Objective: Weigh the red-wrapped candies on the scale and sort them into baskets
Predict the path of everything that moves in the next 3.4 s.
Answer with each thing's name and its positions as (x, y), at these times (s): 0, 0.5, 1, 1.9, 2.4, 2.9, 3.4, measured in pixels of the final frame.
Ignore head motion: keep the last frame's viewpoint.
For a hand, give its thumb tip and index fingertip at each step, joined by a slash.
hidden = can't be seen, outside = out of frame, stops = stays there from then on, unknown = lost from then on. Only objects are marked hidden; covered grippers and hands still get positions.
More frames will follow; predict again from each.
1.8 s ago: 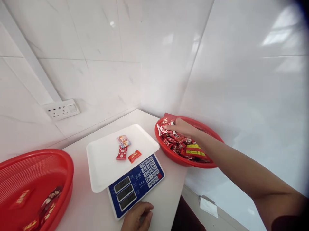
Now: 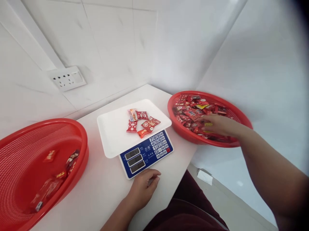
small red candy: hidden hidden hidden (197, 107) (186, 109) (140, 124) (140, 124)
right hand: (204, 125)/(198, 121) (186, 126)/(177, 123) (202, 123)/(196, 121) (196, 109)/(198, 110) (185, 110)/(189, 113) (158, 130)/(155, 131) (158, 174)/(163, 178)

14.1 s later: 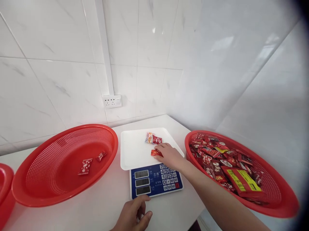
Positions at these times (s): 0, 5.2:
orange-red candy with gold lettering: (156, 153) (62, 169)
left hand: (148, 213)/(149, 202) (153, 211)/(153, 209)
right hand: (155, 155)/(154, 150) (178, 148)/(177, 141)

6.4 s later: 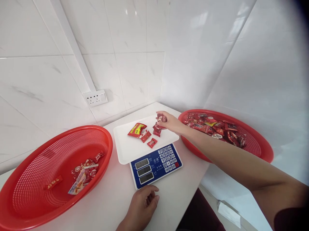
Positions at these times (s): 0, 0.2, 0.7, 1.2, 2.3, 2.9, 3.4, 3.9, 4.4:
handful of small red candies: (160, 123) (161, 122) (156, 124) (149, 135) stops
small dark red and white candy: hidden hidden hidden hidden (154, 135) (155, 132) (186, 126) hidden hidden
right hand: (157, 123)/(155, 113) (159, 123)/(157, 113) (154, 121)/(153, 113) (155, 121)/(152, 115) (184, 131)/(179, 128) (157, 135)/(154, 134) (189, 122)/(187, 120) (212, 123)/(211, 122) (183, 139)/(178, 134)

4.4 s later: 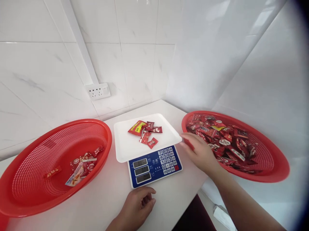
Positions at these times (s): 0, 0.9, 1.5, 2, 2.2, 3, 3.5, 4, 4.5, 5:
red packet with yellow label: (138, 128) (138, 128) (138, 128) (138, 128) (138, 128) (138, 128) (138, 128) (141, 127) (166, 175) (177, 178)
handful of small red candies: (150, 133) (146, 140) (149, 137) stops
left hand: (154, 199)/(157, 195) (153, 201)/(156, 196) (139, 191)/(140, 186) (104, 184)/(95, 174) (101, 181)/(89, 172) (97, 171)/(89, 164) (116, 150)/(114, 145) (139, 130)/(142, 126) (163, 172)/(161, 173) (178, 175)/(169, 167)
right hand: (186, 142)/(182, 136) (141, 134)/(139, 126) (181, 166)/(176, 166) (162, 211)/(156, 210) (162, 210)/(156, 211) (162, 202)/(156, 205) (159, 200)/(154, 203) (161, 203)/(155, 205) (191, 191)/(172, 163) (180, 164)/(176, 167)

